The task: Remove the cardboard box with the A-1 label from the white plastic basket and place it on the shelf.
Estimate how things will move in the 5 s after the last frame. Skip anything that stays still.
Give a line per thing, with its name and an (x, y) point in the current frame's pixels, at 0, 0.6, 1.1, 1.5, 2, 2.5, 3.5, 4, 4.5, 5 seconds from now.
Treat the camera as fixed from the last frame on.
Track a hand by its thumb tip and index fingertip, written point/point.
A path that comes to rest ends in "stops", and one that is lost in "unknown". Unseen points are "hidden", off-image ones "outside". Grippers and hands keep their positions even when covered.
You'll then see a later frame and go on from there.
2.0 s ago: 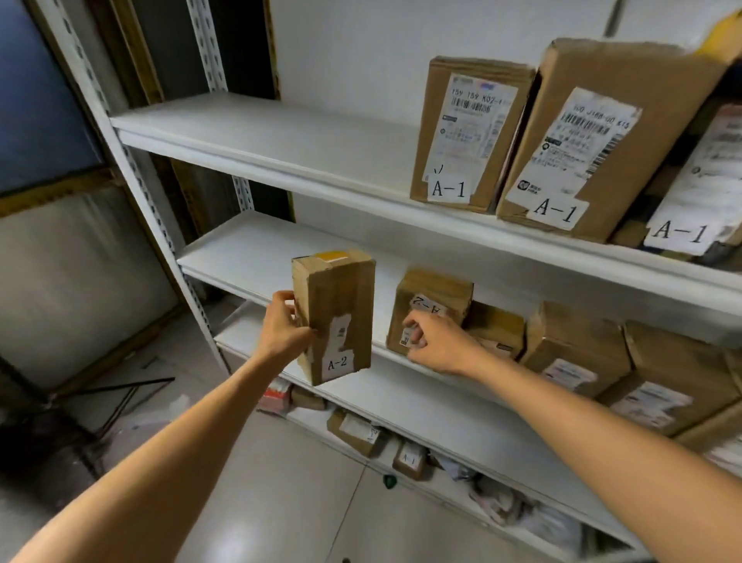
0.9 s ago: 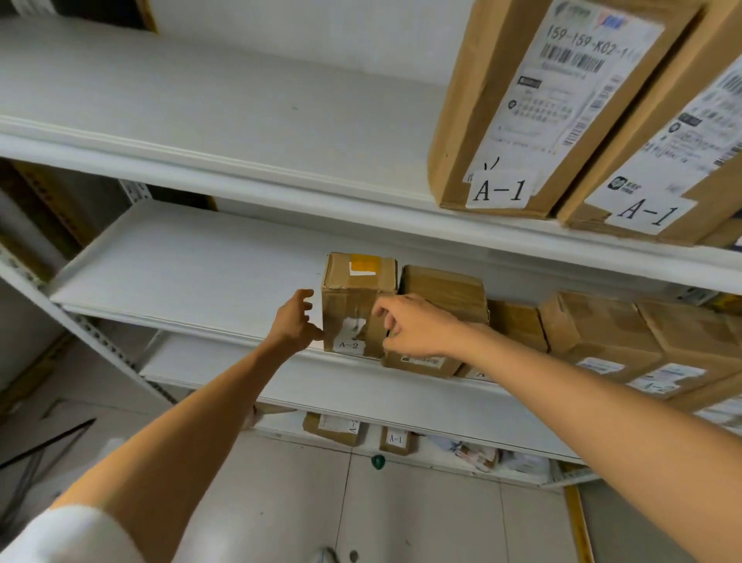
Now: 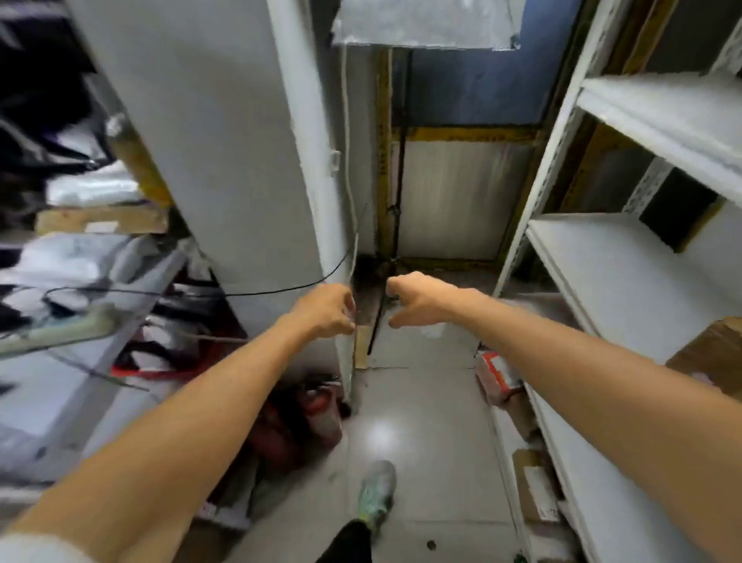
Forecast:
small A-1 cardboard box: hidden outside outside outside outside outside outside outside outside (302, 336)
left hand: (354, 329)/(353, 311) outside outside outside outside outside outside outside outside (310, 352)/(265, 275)
right hand: (386, 322)/(391, 300) outside outside outside outside outside outside outside (153, 523)/(164, 482) (401, 398)/(401, 362)

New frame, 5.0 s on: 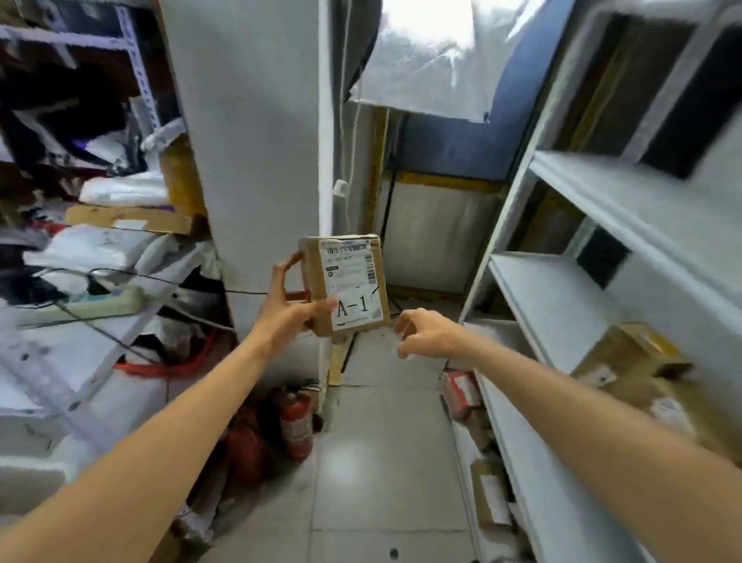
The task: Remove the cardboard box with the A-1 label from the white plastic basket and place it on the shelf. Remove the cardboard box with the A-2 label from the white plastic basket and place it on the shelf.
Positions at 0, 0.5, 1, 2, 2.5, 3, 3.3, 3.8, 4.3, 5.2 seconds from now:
small A-1 cardboard box: (345, 284) (493, 252) (579, 214) (738, 170) (690, 175) (690, 175) hidden hidden hidden hidden
left hand: (339, 307)/(309, 255) (477, 286)/(472, 243) (560, 259)/(561, 219) (691, 234)/(735, 210) (582, 240)/(601, 232) (421, 228)/(426, 222) (286, 298)/(285, 291) outside outside outside
right hand: (394, 355)/(394, 333) (512, 363)/(526, 344) (594, 349)/(605, 338) (631, 320)/(656, 312) (586, 285)/(604, 275) (441, 235)/(443, 220) (327, 284)/(320, 269) outside outside outside

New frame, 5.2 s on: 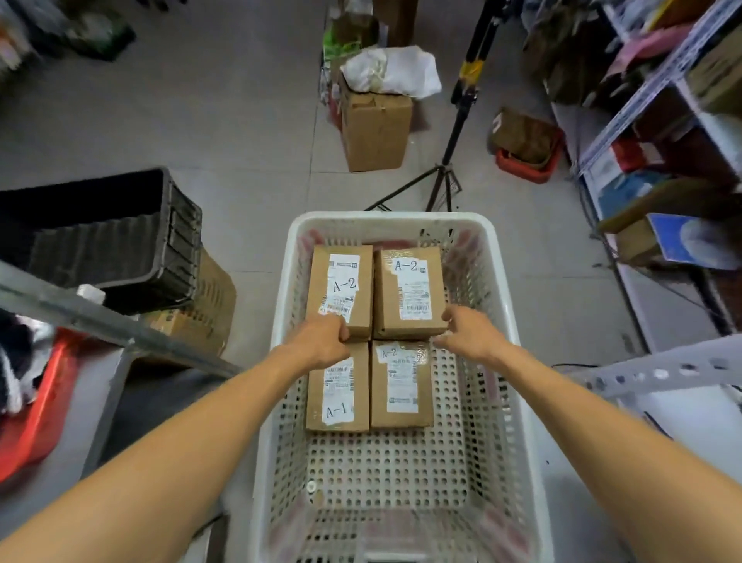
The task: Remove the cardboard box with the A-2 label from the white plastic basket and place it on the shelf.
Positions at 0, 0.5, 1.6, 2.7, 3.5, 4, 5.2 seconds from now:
A-2 cardboard box, code at label top: (410, 291) (409, 290) (402, 381) outside hidden hidden hidden
left hand: (343, 349)/(348, 337) (356, 332)/(364, 327) (389, 407)/(365, 371) outside/(295, 474) unknown
right hand: (432, 339)/(439, 319) (406, 307)/(422, 297) (408, 420)/(430, 377) outside/(531, 547) unknown

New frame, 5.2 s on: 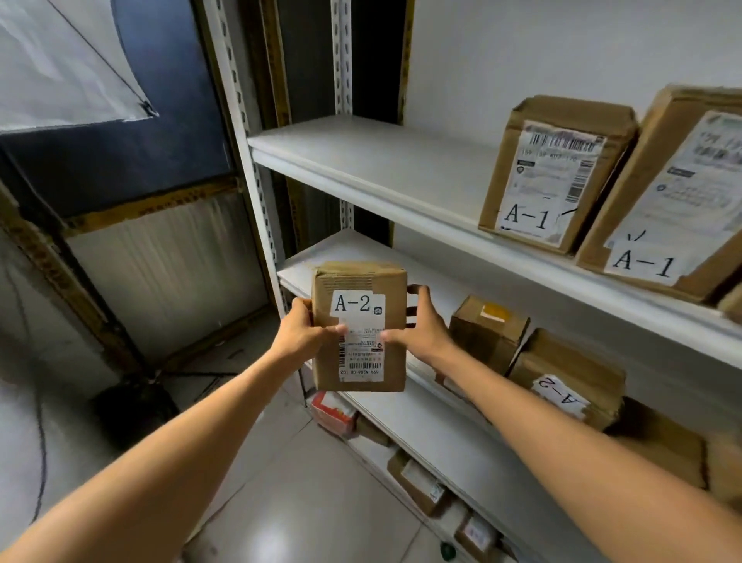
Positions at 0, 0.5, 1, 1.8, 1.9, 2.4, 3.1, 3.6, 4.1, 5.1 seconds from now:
A-2 cardboard box, code at label top: (359, 327) (398, 304) (418, 313) (425, 305) stops
left hand: (344, 326)/(324, 308) (370, 316)/(361, 292) (391, 317)/(389, 293) (293, 294)/(297, 279) (263, 314)/(261, 296) outside unknown
right hand: (378, 335)/(402, 292) (400, 313)/(418, 271) (408, 316)/(424, 297) (303, 311)/(298, 286) (276, 326)/(270, 302) outside unknown

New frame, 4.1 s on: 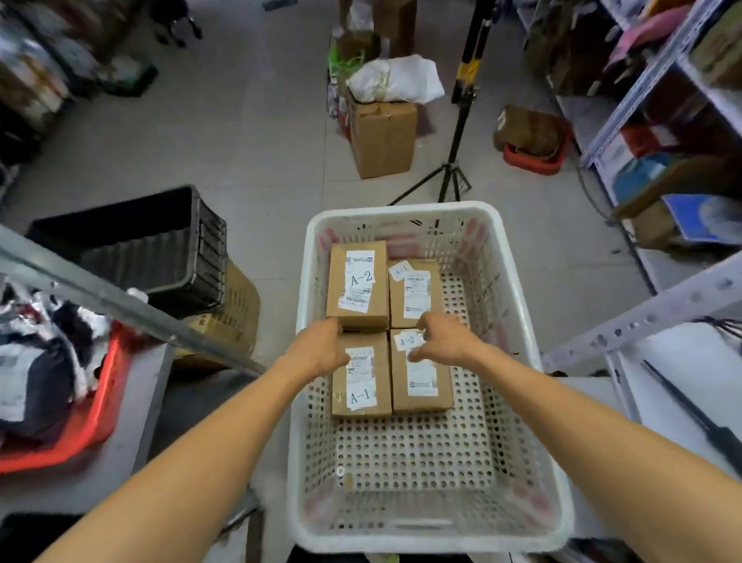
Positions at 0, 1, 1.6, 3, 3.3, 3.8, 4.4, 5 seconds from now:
A-2 cardboard box, code at label middle: (358, 283) (402, 326) (406, 310) outside outside hidden hidden hidden
left hand: (344, 354)/(340, 331) (389, 340)/(368, 321) (398, 329)/(362, 277) outside outside unknown
right hand: (406, 356)/(417, 326) (397, 332)/(428, 315) (413, 324)/(437, 279) outside outside unknown

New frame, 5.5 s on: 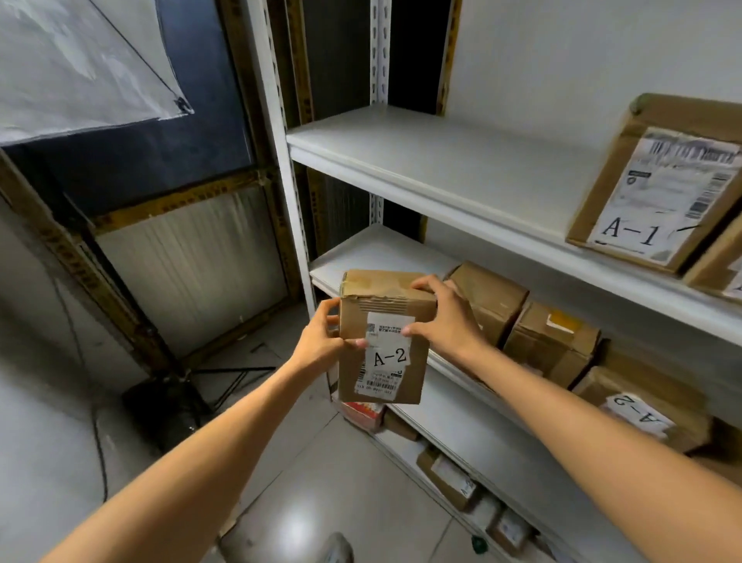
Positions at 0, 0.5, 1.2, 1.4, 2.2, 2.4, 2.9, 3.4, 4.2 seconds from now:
A-2 cardboard box, code at label middle: (385, 337) (381, 272) (405, 265) (405, 265) hidden hidden hidden hidden hidden
left hand: (367, 338)/(348, 301) (369, 292)/(366, 261) (351, 285)/(348, 256) (296, 303)/(288, 271) unknown
right hand: (401, 327)/(411, 288) (413, 286)/(409, 261) (366, 278)/(361, 249) (312, 296)/(298, 272) unknown

